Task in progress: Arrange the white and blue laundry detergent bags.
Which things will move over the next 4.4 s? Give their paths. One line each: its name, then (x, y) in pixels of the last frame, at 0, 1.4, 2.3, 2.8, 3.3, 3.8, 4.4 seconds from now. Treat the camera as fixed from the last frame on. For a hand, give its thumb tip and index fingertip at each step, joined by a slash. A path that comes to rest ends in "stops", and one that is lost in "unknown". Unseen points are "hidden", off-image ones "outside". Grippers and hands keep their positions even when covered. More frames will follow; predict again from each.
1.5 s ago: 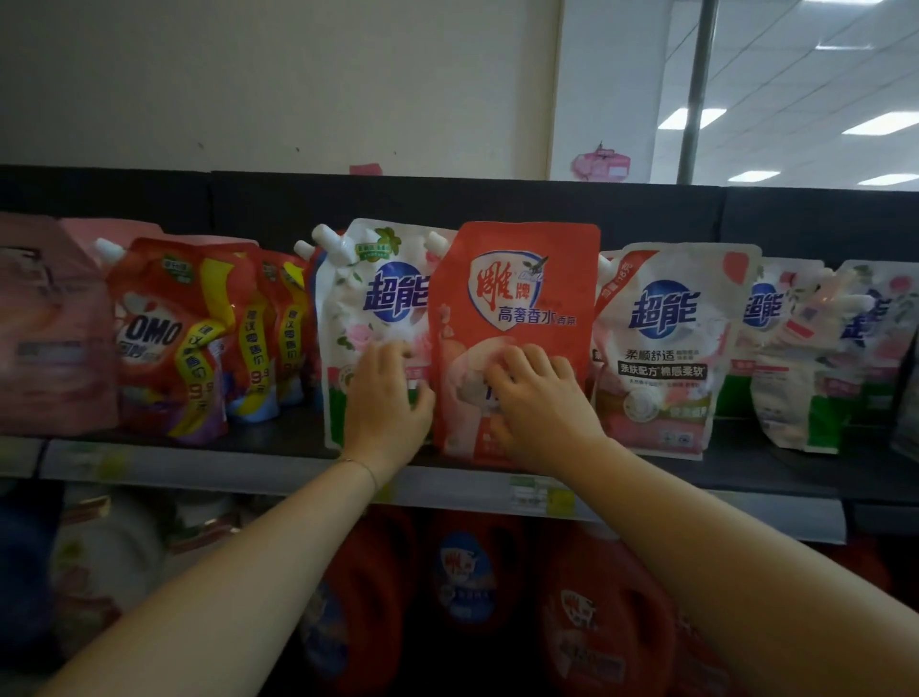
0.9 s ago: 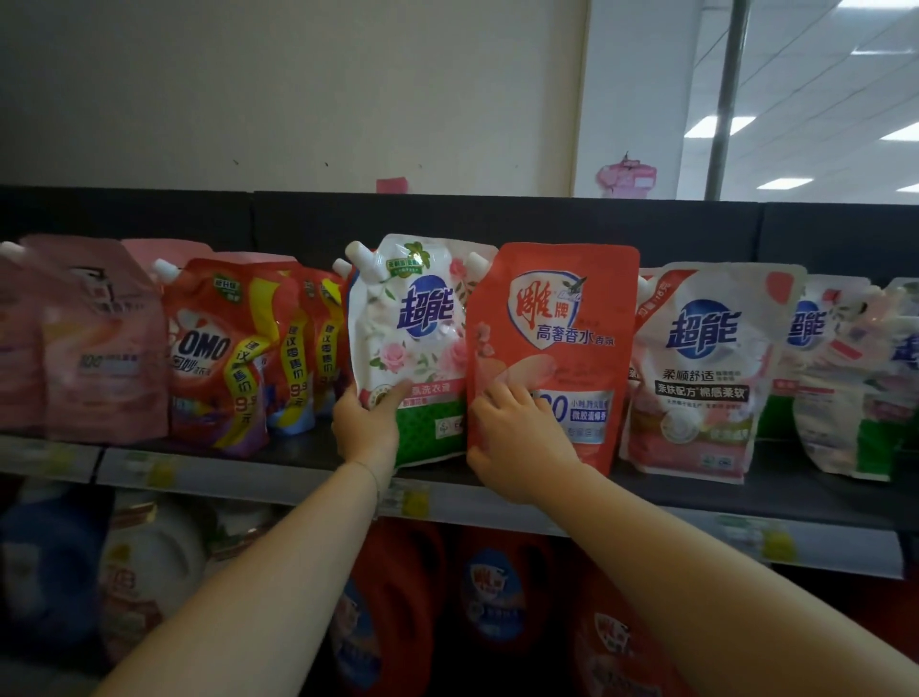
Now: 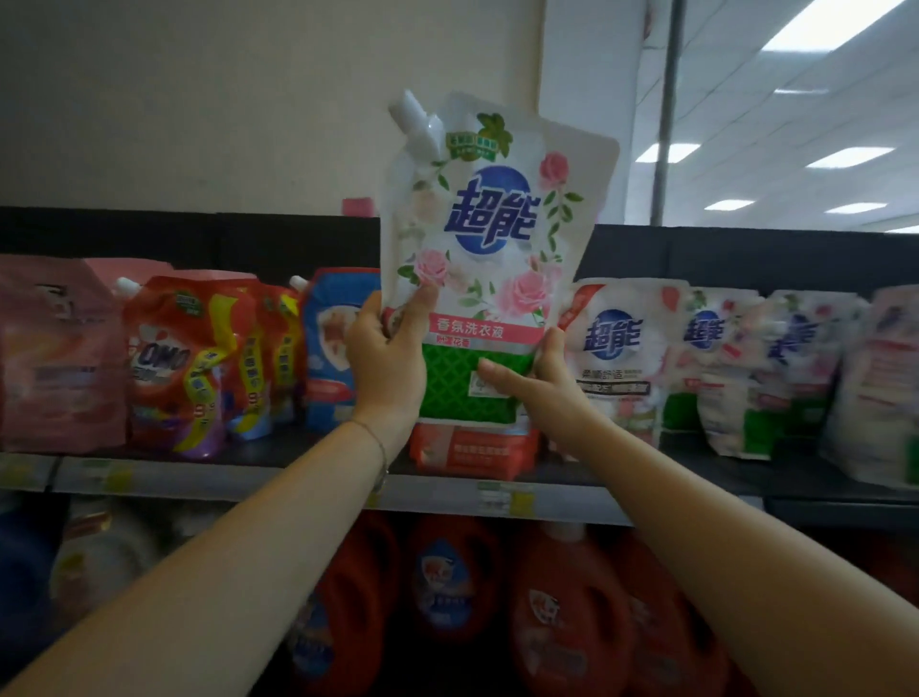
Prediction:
white and green rose-print detergent pouch: (484, 273) (828, 378) (773, 368) (773, 365) (784, 367) (825, 367) (846, 372)
white and green rose-print detergent pouch: (747, 381) (747, 381) (747, 381) (747, 381) (747, 381) (747, 381) (875, 382)
left hand: (431, 280)/(428, 281) (824, 443)/(808, 398) (735, 426)/(704, 383) (734, 416)/(677, 373) (735, 419)/(737, 386) (793, 416)/(770, 398) (863, 440)/(847, 416)
right hand: (480, 366)/(514, 334) (812, 429)/(857, 388) (726, 444)/(767, 375) (721, 439)/(772, 370) (731, 431)/(775, 375) (806, 412)/(792, 397) (912, 415)/(903, 410)

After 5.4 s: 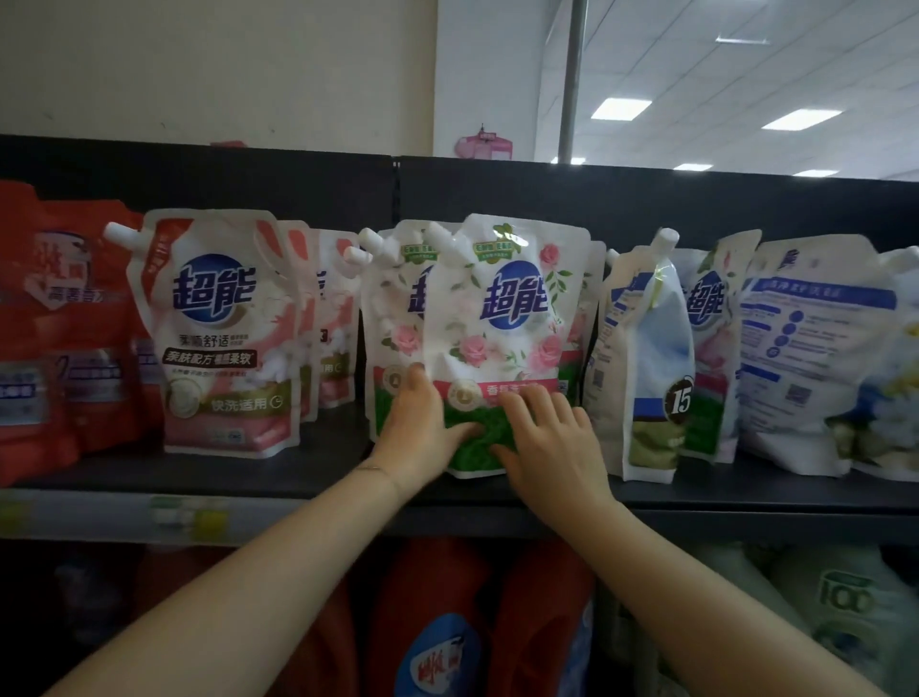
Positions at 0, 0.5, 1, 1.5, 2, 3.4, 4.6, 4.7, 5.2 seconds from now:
white and green rose-print detergent pouch: (505, 346) (553, 336) (545, 337) (548, 338) (548, 338) hidden hidden hidden hidden
white and green rose-print detergent pouch: (717, 345) (717, 345) (717, 345) (717, 345) (719, 348) (567, 317) (547, 341) stops
white and blue detergent pouch: (643, 359) (643, 359) (643, 359) (645, 357) (651, 355) (687, 350) (687, 350) (687, 350) (700, 349)
left hand: (481, 424)/(433, 374) (512, 373)/(495, 357) (489, 377)/(488, 382) (649, 424)/(589, 366) (695, 421)/(590, 360) (525, 333)/(515, 357) (558, 426)/(559, 354) (564, 429)/(560, 357) (659, 424)/(624, 378)
right hand: (497, 469)/(508, 415) (526, 445)/(538, 389) (505, 440)/(498, 396) (646, 406)/(661, 434) (710, 390)/(714, 417) (626, 360)/(635, 389) (570, 430)/(569, 390) (575, 428)/(571, 389) (661, 385)/(677, 367)

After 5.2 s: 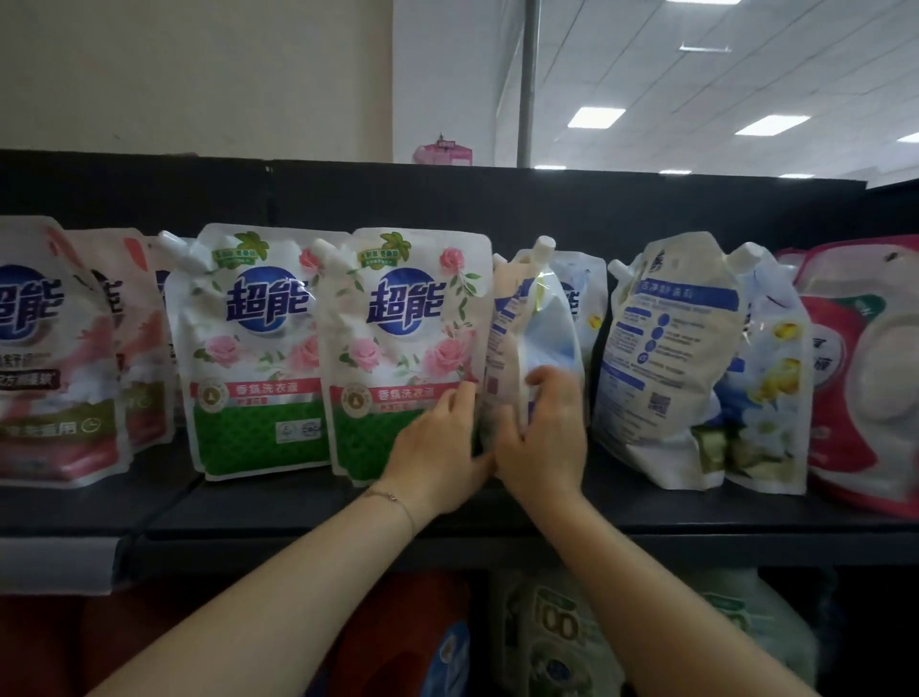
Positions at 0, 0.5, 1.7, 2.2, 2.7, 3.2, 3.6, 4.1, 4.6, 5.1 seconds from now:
white and blue detergent pouch: (536, 356) (534, 358) (568, 344) (568, 349) (568, 349) hidden hidden hidden hidden hidden
white and blue detergent pouch: (668, 359) (668, 359) (668, 359) (692, 350) (676, 368) (591, 363) (597, 357) (571, 346) (581, 347) (577, 356)
left hand: (504, 439)/(477, 389) (586, 415)/(493, 370) (548, 382)/(514, 325) (701, 438)/(655, 375) (713, 462)/(647, 370) (539, 415)/(493, 355) (600, 419)/(603, 364) (577, 420)/(548, 351) (599, 434)/(569, 358) (708, 474)/(697, 421)
right hand: (504, 396)/(521, 377) (539, 378)/(539, 378) (568, 419)/(579, 396) (709, 421)/(726, 442) (703, 466)/(725, 393) (542, 484)/(590, 383) (595, 421)/(610, 352) (548, 405)/(559, 345) (571, 426)/(568, 364) (755, 488)/(770, 496)

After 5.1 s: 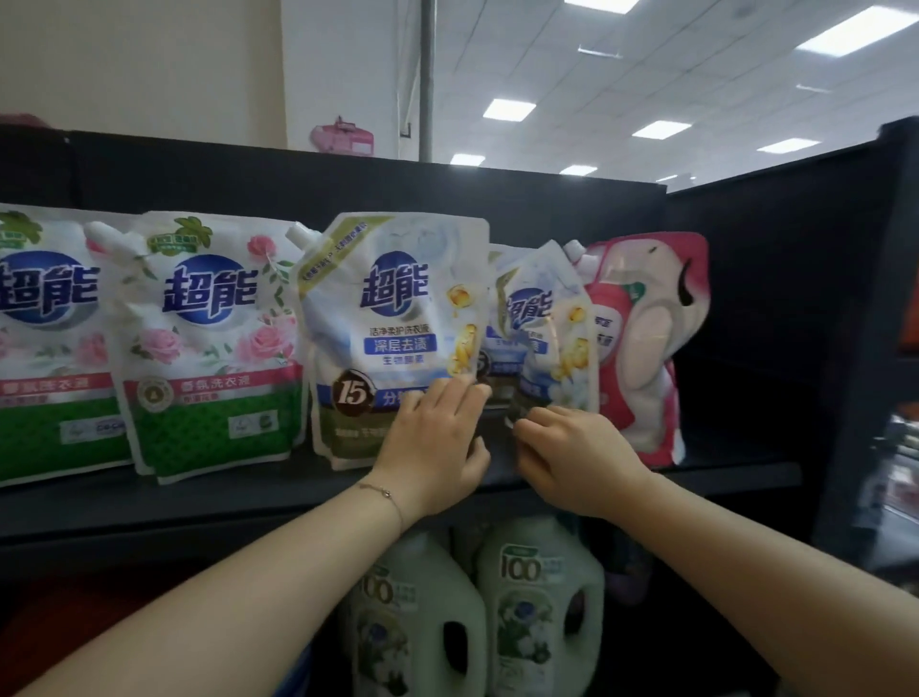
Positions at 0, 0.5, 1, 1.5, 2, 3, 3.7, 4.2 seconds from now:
white and blue detergent pouch: (550, 345) (540, 348) (529, 348) (555, 344) (526, 335) stops
pink and white detergent pouch: (642, 345) (642, 345) (642, 345) (642, 345) (642, 345) (678, 337) (654, 331) (660, 332)
left hand: (483, 440)/(484, 395) (517, 367)/(513, 374) (524, 335)/(537, 341) (535, 307)/(529, 316) (515, 303)/(474, 300) (663, 374)/(610, 352) (638, 374)/(636, 323) (621, 389)/(625, 360)
right hand: (518, 450)/(533, 455) (547, 405)/(577, 368) (548, 401)/(568, 371) (576, 417)/(598, 366) (526, 397)/(572, 350) (644, 405)/(671, 331) (609, 397)/(648, 329) (624, 384)/(658, 333)

